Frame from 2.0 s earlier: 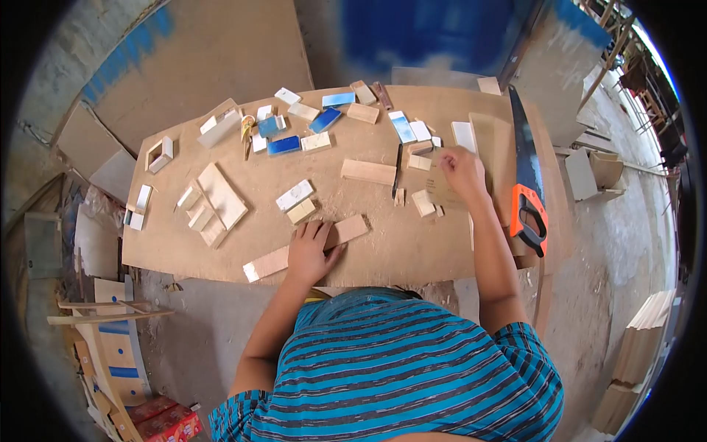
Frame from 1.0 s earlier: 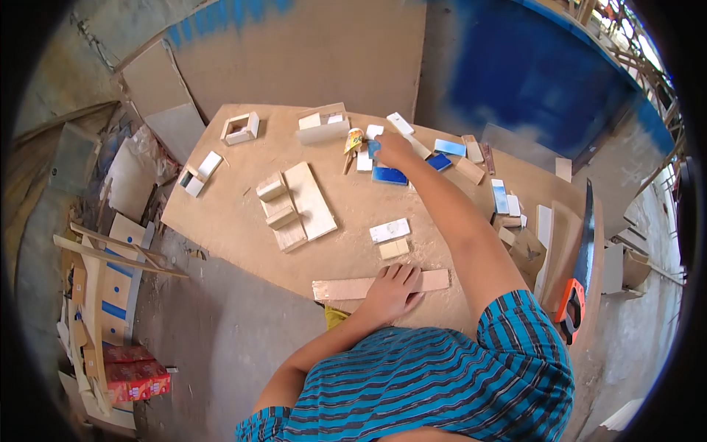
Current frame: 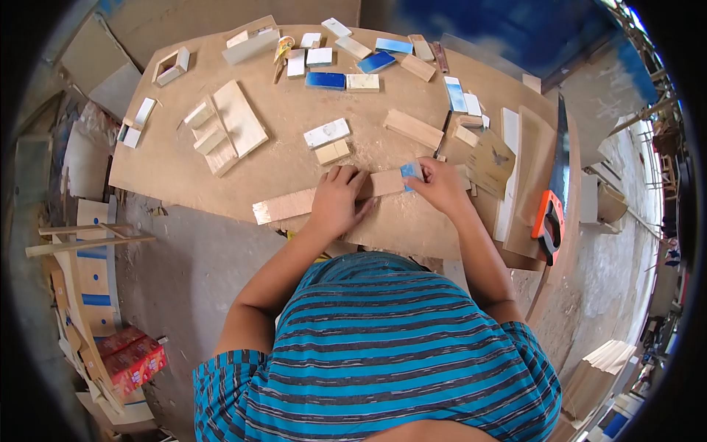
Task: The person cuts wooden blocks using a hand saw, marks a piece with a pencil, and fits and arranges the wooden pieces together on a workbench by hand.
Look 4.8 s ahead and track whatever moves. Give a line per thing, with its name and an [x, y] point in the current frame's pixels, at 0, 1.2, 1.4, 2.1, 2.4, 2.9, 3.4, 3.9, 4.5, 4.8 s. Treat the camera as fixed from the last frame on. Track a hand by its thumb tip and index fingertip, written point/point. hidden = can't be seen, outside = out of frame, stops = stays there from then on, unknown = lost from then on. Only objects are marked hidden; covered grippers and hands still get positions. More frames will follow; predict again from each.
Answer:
long flat wooden strip: [335, 194] [339, 201] [340, 200] [326, 213] [328, 212] [389, 182] [389, 181] [390, 180] [350, 211] [350, 210]
small blue-faced block: [412, 176] [419, 184] [416, 184] [413, 195] [420, 195] [425, 182] [426, 184] [426, 184] [423, 175] [424, 173]
left hand: [368, 202]/[365, 172] [376, 206]/[372, 177] [376, 206]/[372, 178] [377, 206]/[376, 189] [389, 200]/[387, 188] [397, 191]/[394, 181] [398, 192]/[390, 183] [397, 191]/[393, 182] [399, 186]/[393, 181] [401, 186]/[401, 179]
right hand: [407, 178]/[419, 175] [416, 177]/[415, 155] [410, 173]/[416, 158] [412, 206]/[412, 175] [424, 210]/[418, 178] [426, 200]/[422, 169] [424, 203]/[423, 172] [421, 201]/[422, 173] [426, 180]/[418, 169] [424, 177]/[421, 168]

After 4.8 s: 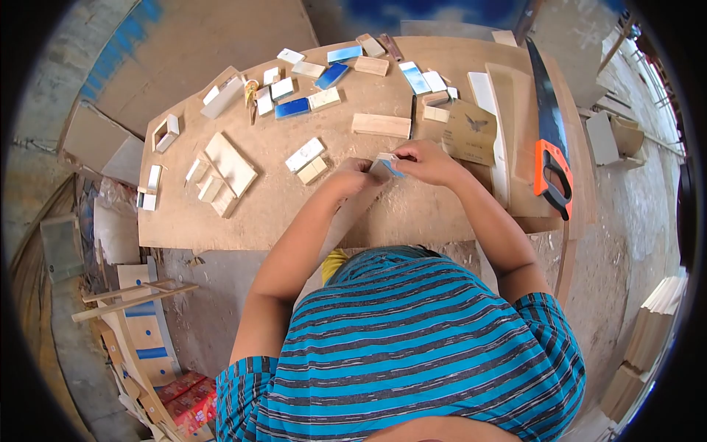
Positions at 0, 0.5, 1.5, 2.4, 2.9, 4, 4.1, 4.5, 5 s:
long flat wooden strip: [346, 218] [322, 228] [282, 224] [336, 187] [322, 200] [327, 224] [335, 226] [330, 229] [325, 239]
small blue-faced block: [390, 165] [382, 130] [303, 88] stops
thick rectangular wooden block: [381, 126] [381, 126] [375, 135] [349, 135] [321, 137] [290, 154] [291, 153] [287, 178] [278, 175]
left hand: [381, 183]/[382, 176] [346, 190]/[345, 179] [286, 179]/[293, 173] [325, 148]/[319, 104] [305, 161]/[300, 111] [259, 156]/[296, 132] [270, 157]/[300, 134] [292, 184]/[295, 144] [267, 185]/[276, 138]
right hand: [395, 168]/[393, 160] [385, 129]/[383, 127] [386, 145]/[378, 124] [336, 186]/[341, 133] [324, 192]/[326, 141] [299, 191]/[323, 165] [304, 191]/[325, 166] [311, 204]/[318, 181] [314, 221]/[320, 198]

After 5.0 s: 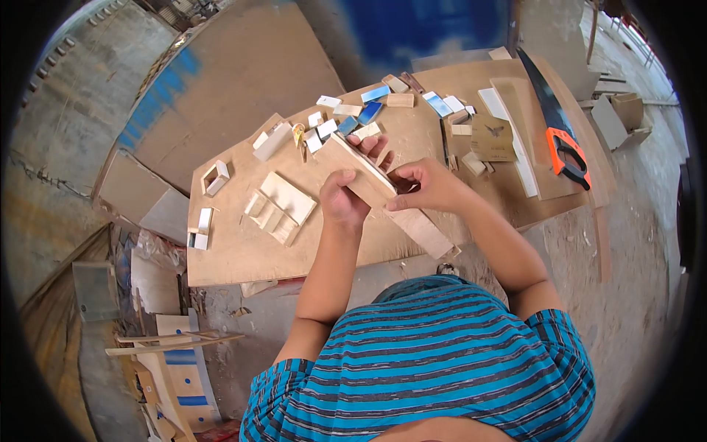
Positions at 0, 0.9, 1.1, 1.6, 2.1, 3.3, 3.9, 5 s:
long flat wooden strip: [403, 215] [375, 221] [369, 234] [357, 252] [364, 257] [368, 234] stops
thick rectangular wooden block: [357, 172] [353, 189] [376, 195] [390, 208] [392, 211] [402, 208] stops
left hand: [354, 174]/[355, 141] [361, 204]/[367, 161] [385, 218]/[396, 187] [393, 226]/[403, 205] [399, 220]/[398, 201] [398, 204]/[398, 198] [382, 232]/[373, 211] [392, 226]/[378, 206]
right hand: [389, 209]/[389, 195] [417, 165]/[412, 160] [413, 168]/[406, 161] [421, 202]/[413, 186] [409, 204]/[408, 188] [418, 208]/[409, 187] [422, 199]/[415, 178] [424, 203]/[409, 186]

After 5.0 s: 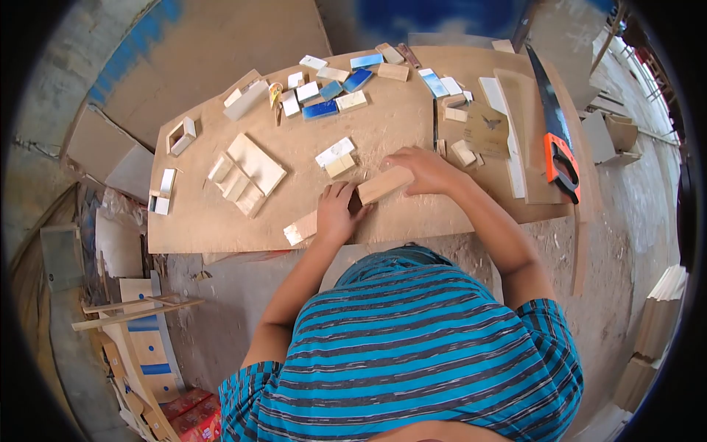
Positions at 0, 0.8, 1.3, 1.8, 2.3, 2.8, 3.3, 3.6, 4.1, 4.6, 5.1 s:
long flat wooden strip: [340, 211] [339, 211] [340, 216] [337, 217] [341, 214] [355, 203] [355, 203] [355, 203] [355, 203] [366, 191] [357, 191]
thick rectangular wooden block: [384, 185] [385, 183] [385, 183] [385, 184] [396, 179] [373, 130] [369, 134] stops
hand saw with orange handle: [555, 126] [555, 126] [555, 126] [555, 126] [555, 126] [555, 126] [555, 126] [555, 126] [557, 125] [568, 121] [572, 123]
left hand: [368, 207]/[355, 185] [369, 208]/[357, 185] [370, 207]/[358, 184] [370, 207]/[357, 184] [368, 207]/[358, 185] [365, 209]/[355, 187] [364, 211]/[358, 187] [364, 210]/[359, 187] [385, 204]/[379, 180] [398, 193]/[391, 169] [390, 191]/[378, 170]
right hand: [407, 187]/[392, 167] [414, 185]/[403, 162] [410, 162]/[406, 162] [416, 171]/[407, 156] [415, 186]/[409, 161] [386, 143]/[390, 121] [457, 159]/[464, 140] [480, 170]/[480, 166] [556, 185]/[563, 165] [577, 186]/[577, 167] [569, 183]/[572, 163]

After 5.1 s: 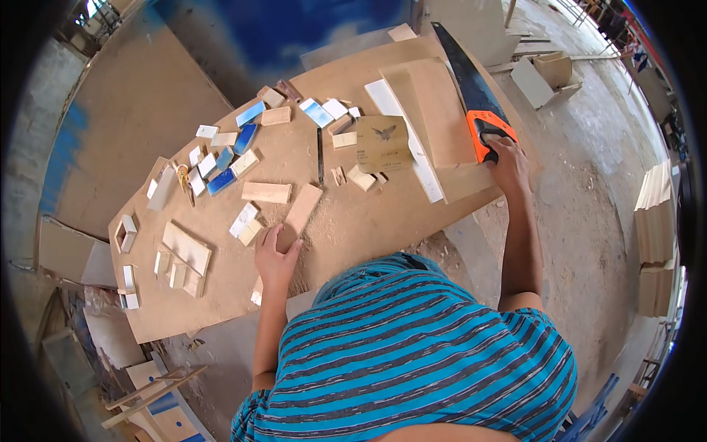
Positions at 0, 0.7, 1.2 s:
long flat wooden strip: [287, 238] [285, 252] [274, 263]
brown sandpaper sheet: [383, 143] [382, 143] [395, 113]
left hand: [298, 243]/[281, 228] [289, 260]/[274, 241] [273, 276]/[257, 258]
right hand: [492, 163]/[489, 140] [363, 200]/[366, 194] [416, 129]/[405, 118]

